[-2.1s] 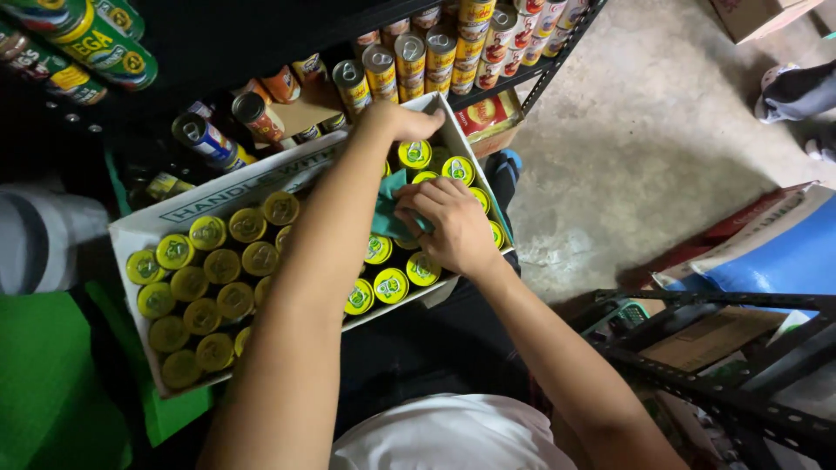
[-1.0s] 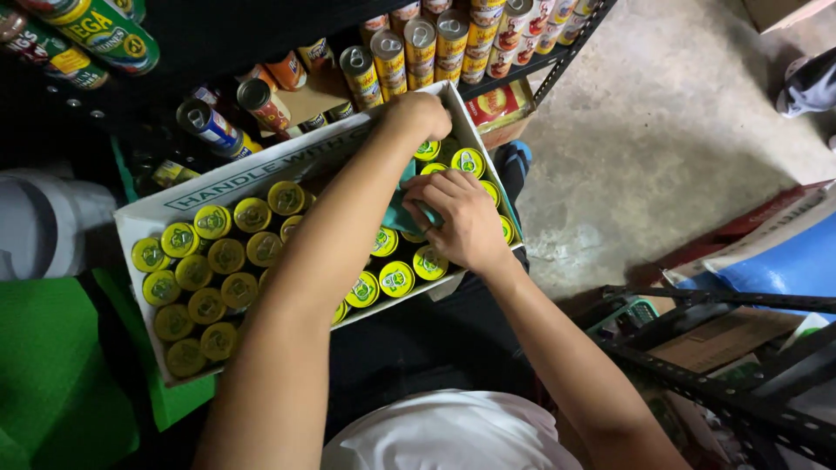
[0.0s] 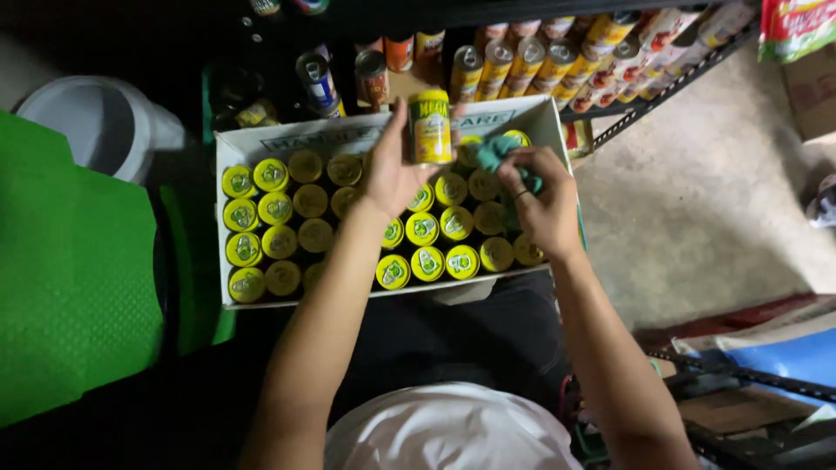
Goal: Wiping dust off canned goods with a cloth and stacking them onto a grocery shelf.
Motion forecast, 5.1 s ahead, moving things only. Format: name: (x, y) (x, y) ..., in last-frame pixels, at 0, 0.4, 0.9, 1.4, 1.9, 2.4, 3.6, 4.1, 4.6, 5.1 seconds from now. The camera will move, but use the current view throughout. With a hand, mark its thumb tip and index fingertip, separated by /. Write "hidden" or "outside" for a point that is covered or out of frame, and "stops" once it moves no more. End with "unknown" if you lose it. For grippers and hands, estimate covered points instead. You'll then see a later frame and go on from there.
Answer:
green and yellow sardine can: (430, 127) (431, 147) (437, 147) (436, 147) (434, 150) (439, 150) (437, 162) (430, 160) stops
teal cleaning cloth: (504, 162) (421, 167) (433, 161) (430, 163) (425, 168) (430, 164) (441, 172) (443, 165) (448, 162) (448, 160)
left hand: (401, 98)/(434, 88) (413, 139)/(436, 141) (420, 133)/(438, 141) (410, 124)/(448, 122) (407, 134)/(439, 138) (421, 125)/(449, 128) (427, 134)/(445, 144) (414, 124)/(435, 141) (425, 132)/(442, 137) (418, 130)/(449, 140)
right hand: (499, 168)/(503, 165) (410, 197)/(426, 165) (426, 186)/(444, 177) (420, 188)/(437, 183) (420, 196)/(440, 185) (422, 185)/(444, 174) (434, 181)/(447, 168) (434, 174)/(450, 163) (438, 168)/(456, 155) (445, 169)/(459, 154)

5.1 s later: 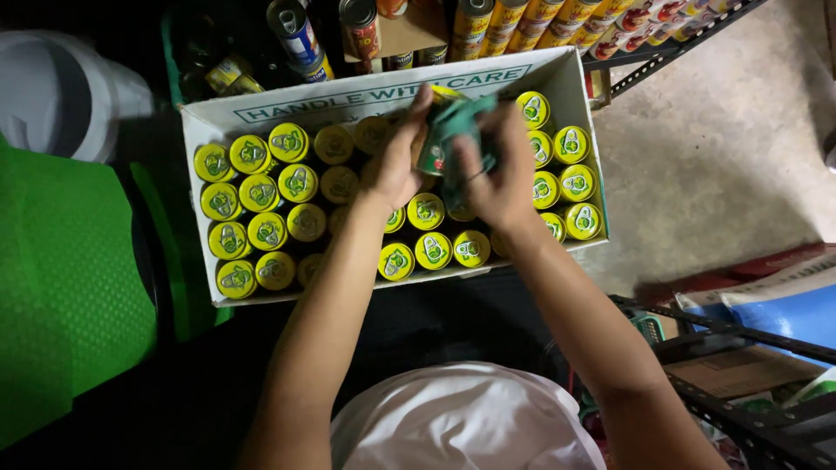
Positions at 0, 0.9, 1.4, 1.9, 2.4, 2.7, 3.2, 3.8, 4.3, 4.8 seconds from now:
green and yellow sardine can: (439, 131) (448, 116) (436, 108) (427, 92) (434, 93) (436, 92) (434, 93) (438, 95) (441, 96) (438, 90)
teal cleaning cloth: (464, 134) (440, 144) (433, 150) (450, 136) (483, 132) (471, 135) (465, 136) (477, 131) (482, 131) (472, 144)
left hand: (427, 96)/(460, 106) (434, 93)/(475, 90) (407, 82)/(454, 83) (396, 84)/(447, 80) (428, 104)/(431, 72) (424, 99)/(428, 78) (431, 109)/(428, 83) (438, 107)/(434, 69) (435, 101)/(439, 75) (436, 107)/(422, 69)
right hand: (461, 144)/(477, 127) (438, 167)/(441, 141) (432, 169)/(435, 141) (446, 150)/(452, 127) (476, 125)/(488, 120) (457, 145)/(466, 133) (454, 144)/(465, 130) (473, 131)/(489, 127) (475, 132)/(491, 123) (466, 144)/(478, 131)

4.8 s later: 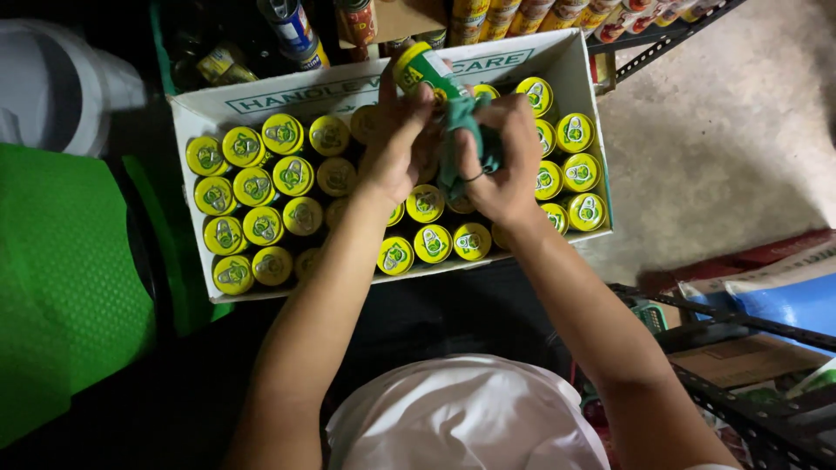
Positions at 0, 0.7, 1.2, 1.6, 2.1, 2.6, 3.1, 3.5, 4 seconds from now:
green and yellow sardine can: (430, 78) (440, 102) (430, 108) (431, 108) (431, 109) (443, 100) stops
teal cleaning cloth: (465, 136) (472, 120) (460, 125) (463, 120) (455, 129) (457, 133) (459, 133) (457, 135) (465, 128)
left hand: (427, 97)/(413, 56) (463, 126)/(461, 73) (459, 124)/(456, 92) (456, 121)/(450, 89) (457, 127)/(456, 93) (451, 128)/(447, 77) (456, 127)/(446, 76) (461, 126)/(446, 78) (463, 126)/(453, 81)
right hand: (459, 136)/(471, 122) (465, 116)/(473, 105) (453, 134)/(455, 112) (461, 120)/(463, 104) (454, 134)/(456, 113) (448, 142)/(456, 124) (454, 136)/(467, 129) (452, 138)/(462, 133) (460, 125)/(474, 123)

